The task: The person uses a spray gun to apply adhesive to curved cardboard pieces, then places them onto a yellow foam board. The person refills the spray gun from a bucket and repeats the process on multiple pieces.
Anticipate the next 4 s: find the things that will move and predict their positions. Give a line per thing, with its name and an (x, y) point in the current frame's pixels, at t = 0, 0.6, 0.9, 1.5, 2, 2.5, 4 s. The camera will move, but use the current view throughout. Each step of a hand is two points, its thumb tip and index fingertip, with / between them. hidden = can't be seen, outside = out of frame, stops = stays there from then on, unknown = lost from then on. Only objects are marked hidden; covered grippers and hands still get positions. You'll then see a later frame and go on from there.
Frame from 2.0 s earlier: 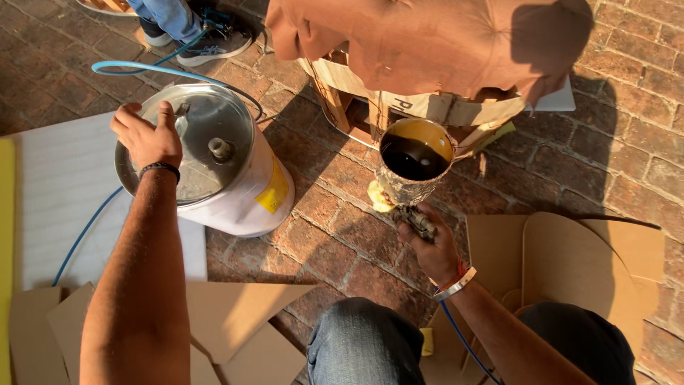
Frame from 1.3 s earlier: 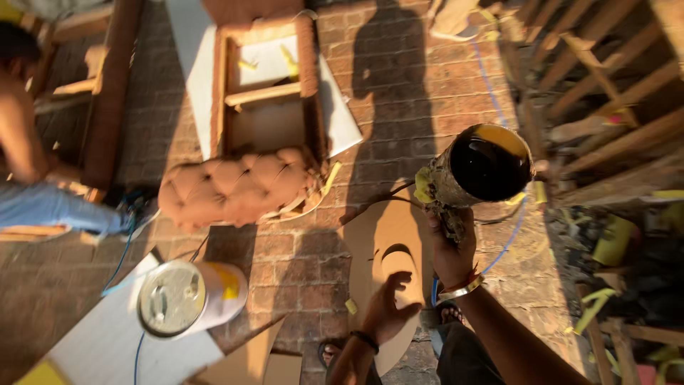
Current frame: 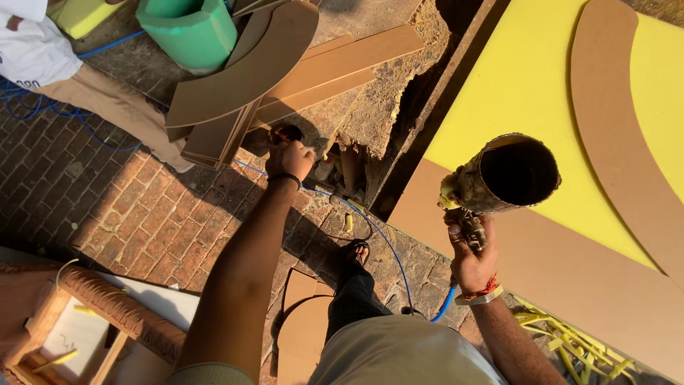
metal spray gun with cup: (489, 186) (466, 181) (470, 192) (509, 268) (520, 294) (486, 265) (424, 204)
round metal spray gun lid: (285, 135) (297, 153) (364, 127) (595, 260) (610, 310) (541, 265) (444, 171)
left hand: (314, 153)/(300, 145) (316, 139)/(292, 140) (348, 110)/(362, 120) (568, 289)/(611, 233) (591, 346)/(630, 283) (537, 299)/(556, 239) (405, 208)/(494, 149)
right hand: (454, 229)/(470, 207) (430, 207)/(446, 193) (437, 220)/(452, 208) (480, 290)/(506, 273) (494, 320)/(518, 300) (464, 297)/(483, 270) (420, 240)/(428, 219)

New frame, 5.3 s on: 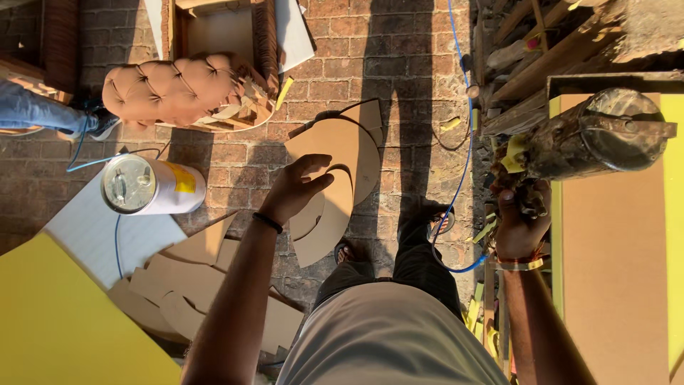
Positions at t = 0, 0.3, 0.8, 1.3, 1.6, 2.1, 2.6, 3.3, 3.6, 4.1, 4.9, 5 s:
metal spray gun with cup: (561, 150) (479, 151) (397, 155) (365, 161) (356, 153) (359, 154) (366, 155) (450, 203) (538, 312) outside outside outside
round metal spray gun lid: (626, 128) (525, 126) (414, 133) (376, 146) (363, 134) (364, 137) (382, 137) (482, 192) (583, 321) outside outside outside
curved cardboard piece: (308, 182) (308, 182) (308, 182) (308, 182) (308, 182) (310, 184) (274, 158) (228, 160) (353, 120) outside outside outside
curved cardboard piece: hidden hidden hidden hidden hidden hidden (276, 218) (225, 101) (358, 55) outside (586, 351) (586, 351)
left hand: (329, 177)/(326, 159) (284, 225)/(283, 215) (302, 263)/(300, 260) (303, 225)/(296, 221) (302, 202)/(294, 195) (306, 208)/(289, 208) (265, 178)/(259, 181) (201, 248)/(193, 256) (274, 199)/(276, 187) (564, 201)/(548, 189) (630, 295)/(642, 288) (616, 275)/(617, 270)
right hand: (506, 189)/(524, 173) (440, 197)/(458, 177) (380, 193)/(389, 180) (356, 191)/(359, 182) (353, 180)/(355, 173) (355, 181)/(357, 174) (355, 186)/(360, 174) (418, 237)/(428, 225) (477, 328)/(499, 316) outside outside outside

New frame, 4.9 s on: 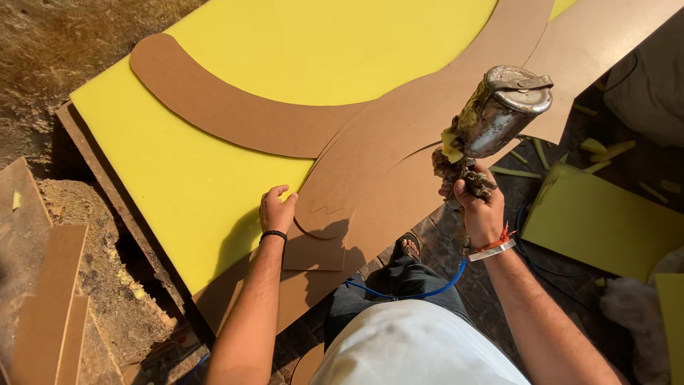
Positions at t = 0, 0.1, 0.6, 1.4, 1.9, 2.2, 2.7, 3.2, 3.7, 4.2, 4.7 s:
metal spray gun with cup: (483, 126) (458, 130) (384, 162) (562, 81) outside outside (473, 125) (529, 90) (544, 121) outside (461, 138)
round metal spray gun lid: (518, 89) (485, 91) (385, 122) (615, 36) outside outside (496, 78) (569, 45) (595, 74) outside (480, 94)
left hand: (296, 192)/(285, 185) (289, 207)/(284, 202) (272, 249)/(273, 245) (337, 241)/(337, 235) (366, 237)/(366, 231) (373, 235)/(373, 229) (339, 266)/(338, 259) (342, 271)/(341, 264) (368, 237)/(369, 232) (379, 236)/(380, 231) (345, 262)/(345, 258)
right hand: (458, 179)/(461, 160) (440, 182)/(445, 165) (392, 217)/(390, 196) (510, 142)/(519, 126) (622, 160)/(640, 149) (606, 180)/(624, 169) (461, 187)/(456, 169) (497, 153)/(502, 134) (511, 187)/(511, 165) (633, 187)/(652, 172) (455, 201)/(448, 180)

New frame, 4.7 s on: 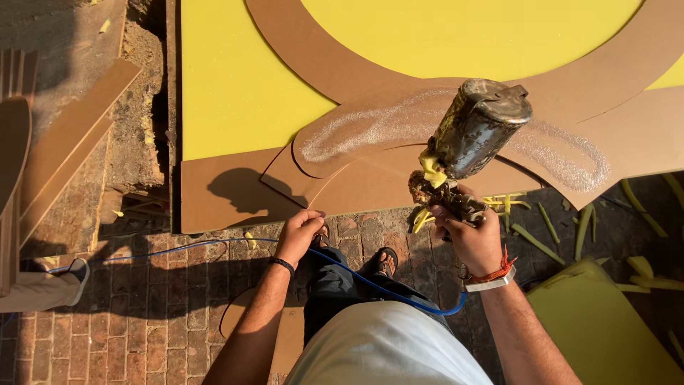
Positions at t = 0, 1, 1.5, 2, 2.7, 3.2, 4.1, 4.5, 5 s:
metal spray gun with cup: (465, 144) (157, 104) (152, 113) (162, 123) (147, 125) stops
round metal spray gun lid: (497, 101) (134, 64) (130, 82) (143, 94) (120, 110) stops
curved cardboard piece: (433, 112) (433, 112) (433, 112) (433, 112) (433, 112) (443, 145) (432, 160) (429, 142) (419, 138)
curved cardboard piece: (321, 182) (321, 182) (321, 182) (321, 182) (321, 182) (334, 195) (386, 185) stops
left hand: (319, 219)/(323, 217) (202, 174)/(194, 165) (174, 171)/(172, 162) (187, 179)/(174, 166) (327, 210)/(291, 162) (302, 223)/(270, 173) (261, 182)/(237, 182) (239, 171)/(237, 174) (212, 159)/(242, 159)
right hand: (435, 209)/(442, 189) (173, 187)/(180, 127) (223, 173)/(232, 157) (253, 165)/(260, 152) (420, 194)/(426, 190) (435, 193)/(436, 189) (424, 198)/(425, 187) (423, 177)/(419, 167) (416, 169)/(430, 161)

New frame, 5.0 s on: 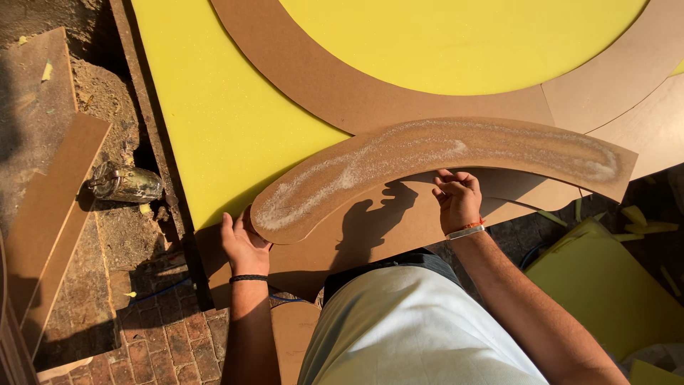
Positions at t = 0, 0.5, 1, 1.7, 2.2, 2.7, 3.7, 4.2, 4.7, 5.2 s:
curved cardboard piece: (438, 144) (433, 116) (432, 115) (435, 84) (434, 79) (329, 21) (332, 29) (331, 28) (333, 30) (337, 35)
left hand: (224, 214)/(252, 202) (251, 188)/(282, 172) (227, 186)/(271, 167) (301, 81)/(307, 84) (376, 120)/(354, 99) (397, 159)/(358, 108) (391, 169)/(351, 119) stops
right hand: (446, 183)/(459, 173) (451, 163)/(458, 156) (485, 151)/(493, 142) (488, 60)/(498, 59) (486, 41)/(496, 43) (405, 22)/(413, 32) (391, 38)/(400, 46) (392, 43)/(401, 51) (393, 44)/(400, 52) (391, 48)/(400, 55)

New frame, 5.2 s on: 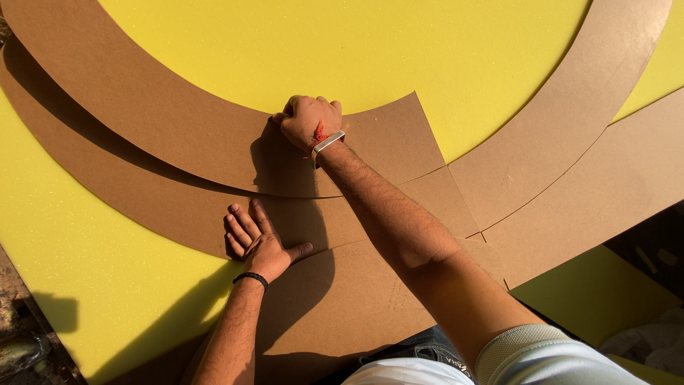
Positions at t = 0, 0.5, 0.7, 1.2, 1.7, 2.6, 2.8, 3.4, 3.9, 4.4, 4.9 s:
curved cardboard piece: (192, 130) (196, 136) (200, 136) (218, 139) (217, 139) (209, 128) (197, 122) (204, 132) (230, 138) stops
left hand: (309, 251)/(253, 201) (309, 249)/(253, 201) (310, 249)/(253, 200) (310, 242)/(252, 194) (311, 238)/(255, 191) (271, 189)/(231, 158) (259, 127)/(209, 84) (267, 154)/(240, 114) (374, 166)/(360, 108) (344, 142)/(337, 99) (217, 124)/(183, 94)
right hand: (275, 118)/(292, 119) (276, 120)/(293, 121) (277, 119)/(294, 122) (281, 118)/(294, 117) (287, 113)/(300, 112) (283, 105)/(300, 102) (284, 104)/(302, 104) (399, 128)/(401, 110) (433, 170)/(450, 139) (368, 171)/(371, 116) (383, 174)/(389, 124)

